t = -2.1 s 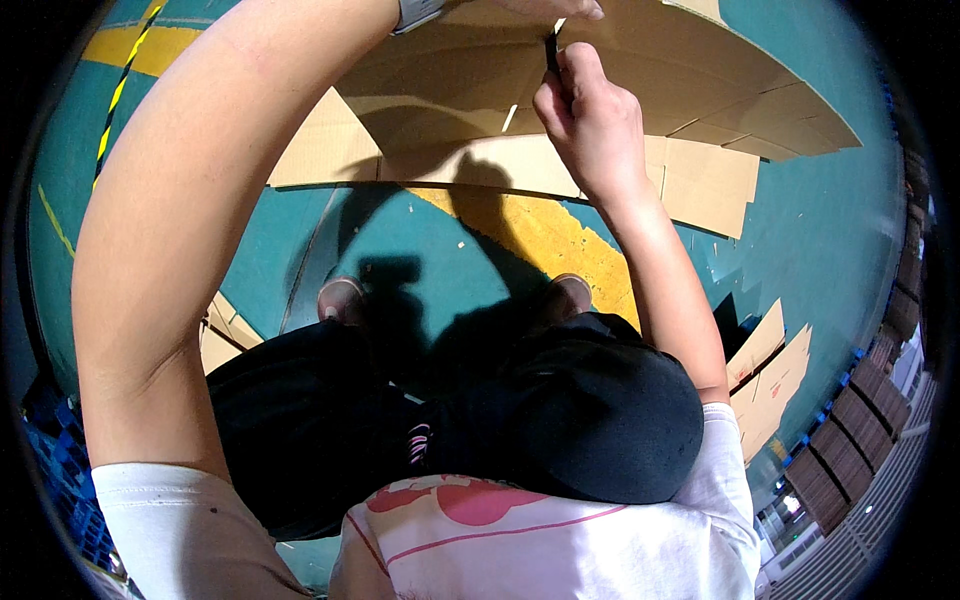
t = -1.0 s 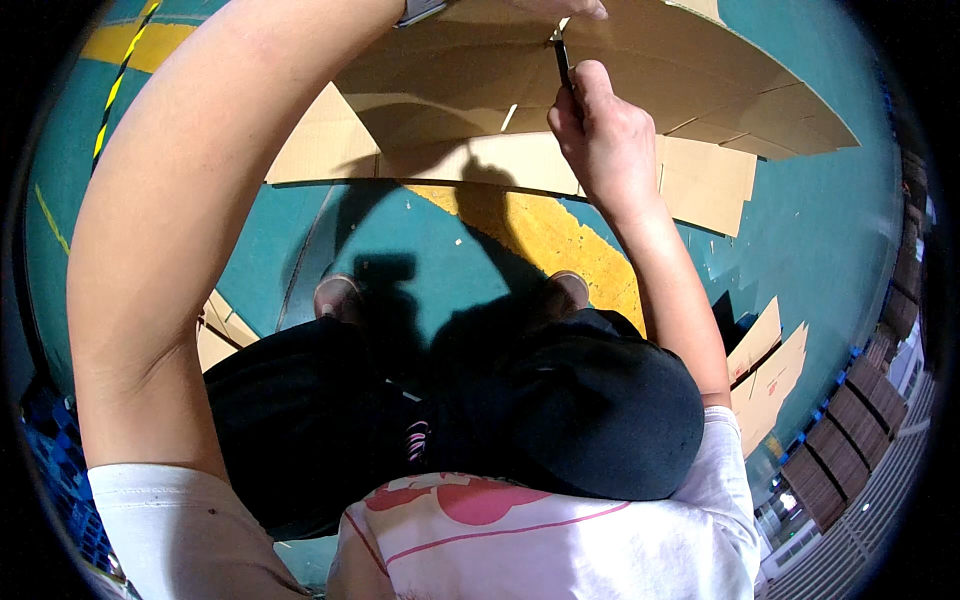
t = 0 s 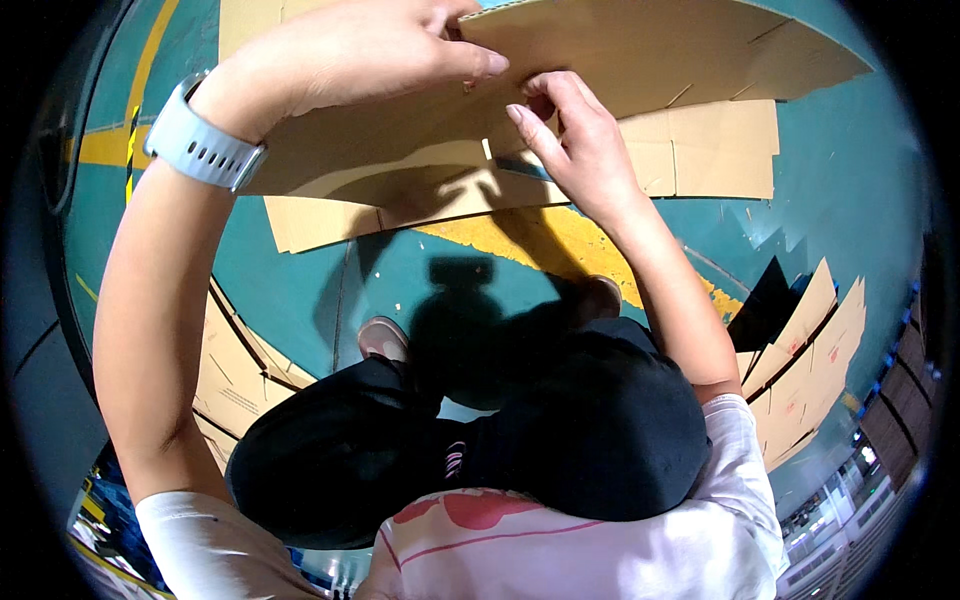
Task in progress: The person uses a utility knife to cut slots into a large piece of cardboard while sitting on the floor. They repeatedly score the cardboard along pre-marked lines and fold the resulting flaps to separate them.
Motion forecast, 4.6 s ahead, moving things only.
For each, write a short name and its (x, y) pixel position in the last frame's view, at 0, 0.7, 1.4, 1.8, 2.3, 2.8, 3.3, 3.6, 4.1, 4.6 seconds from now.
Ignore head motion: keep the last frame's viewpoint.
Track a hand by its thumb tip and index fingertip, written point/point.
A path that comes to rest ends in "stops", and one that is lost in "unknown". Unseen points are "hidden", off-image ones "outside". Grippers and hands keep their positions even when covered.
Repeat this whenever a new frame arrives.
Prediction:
large slotted cardboard sheet: (502, 102) (528, 109) (509, 133) (496, 153) (527, 147) (527, 111) (504, 96) (512, 91) (554, 82) (565, 72)
left hand: (496, 72)/(482, 42) (507, 140)/(503, 80) (534, 135)/(510, 68) (561, 135)/(525, 107) (556, 103)/(509, 101) (507, 52)/(460, 47) (252, 259)/(277, 173) outside (637, 12)/(566, 28) (617, 31)/(588, 32)
right hand: (510, 119)/(531, 95) (515, 141)/(543, 126) (495, 130)/(476, 141) (498, 130)/(482, 147) (483, 101)/(469, 132) (410, 201)/(425, 198) (591, 111)/(601, 90) (569, 84)/(585, 60) (565, 90)/(592, 70) (568, 91)/(588, 72)

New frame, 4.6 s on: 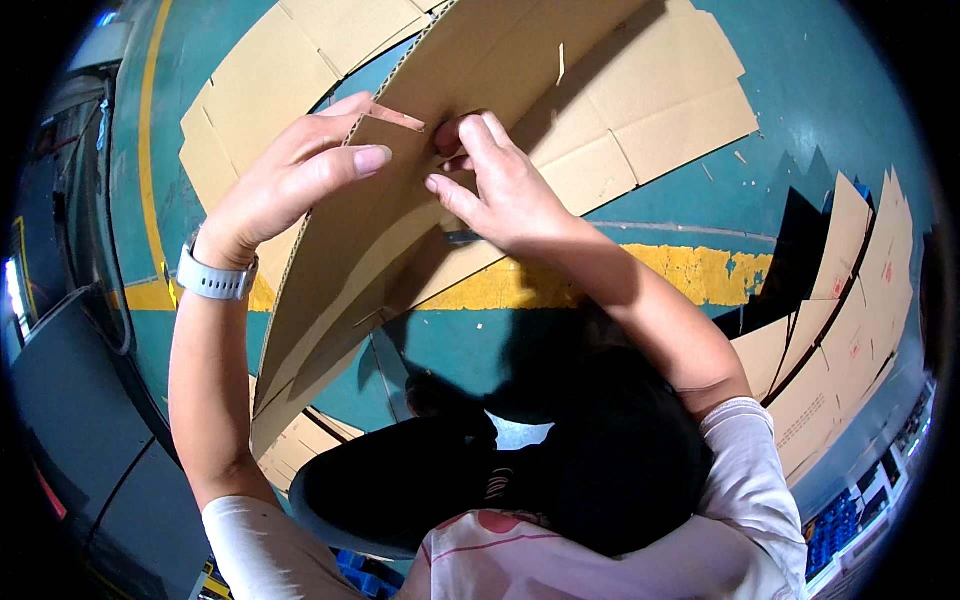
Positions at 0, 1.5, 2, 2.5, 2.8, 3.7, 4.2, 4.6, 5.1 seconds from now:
large slotted cardboard sheet: (405, 183) (405, 189) (436, 138) (405, 159) (398, 159) (417, 169) (410, 184) (393, 138) (359, 22)
left hand: (379, 159)/(403, 130) (401, 153)/(423, 108) (362, 175)/(389, 117) (371, 90)/(377, 84) (406, 97)/(420, 82) (433, 125)/(443, 74) (403, 143)/(395, 124) (242, 221)/(237, 211) (405, 123)/(399, 90)
right hand: (437, 179)/(449, 146) (437, 138)/(439, 159) (378, 254)/(392, 249) (452, 134)/(472, 94) (453, 136)/(474, 92) (462, 100)/(459, 127) (443, 186)/(453, 177) (537, 238)/(559, 228) (497, 248)/(492, 237)

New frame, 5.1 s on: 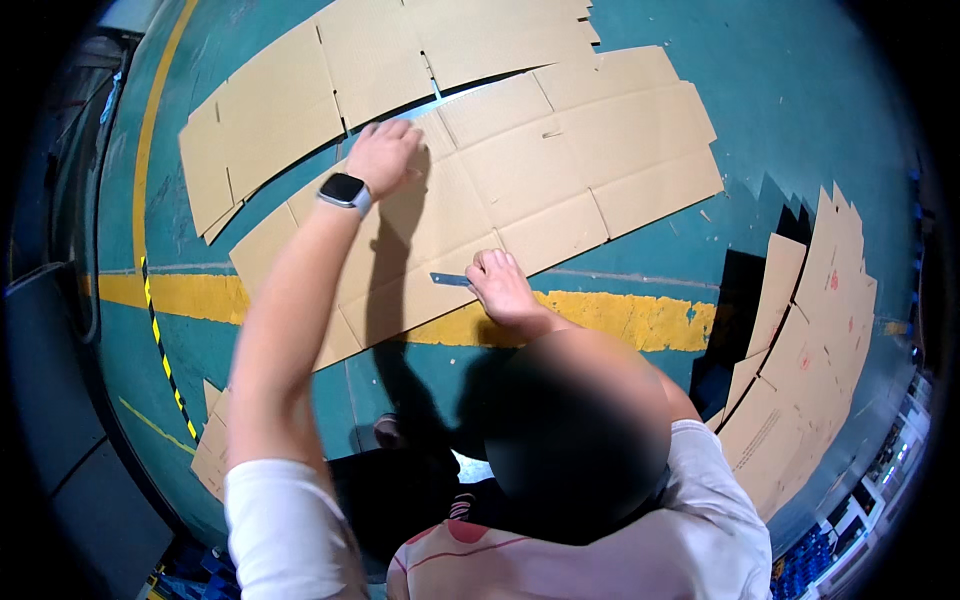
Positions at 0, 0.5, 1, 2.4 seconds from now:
large slotted cardboard sheet: (473, 195) (488, 179) (491, 182) (574, 226)
utility knife blade: (454, 279) (521, 246) (527, 265) hidden
left hand: (415, 160)/(414, 128) (415, 181)/(393, 133) (381, 189)/(361, 158) (563, 194)/(539, 177)
right hand: (481, 287)/(478, 276) (529, 265)/(534, 262) (536, 273)/(543, 276) (677, 185)/(680, 163)

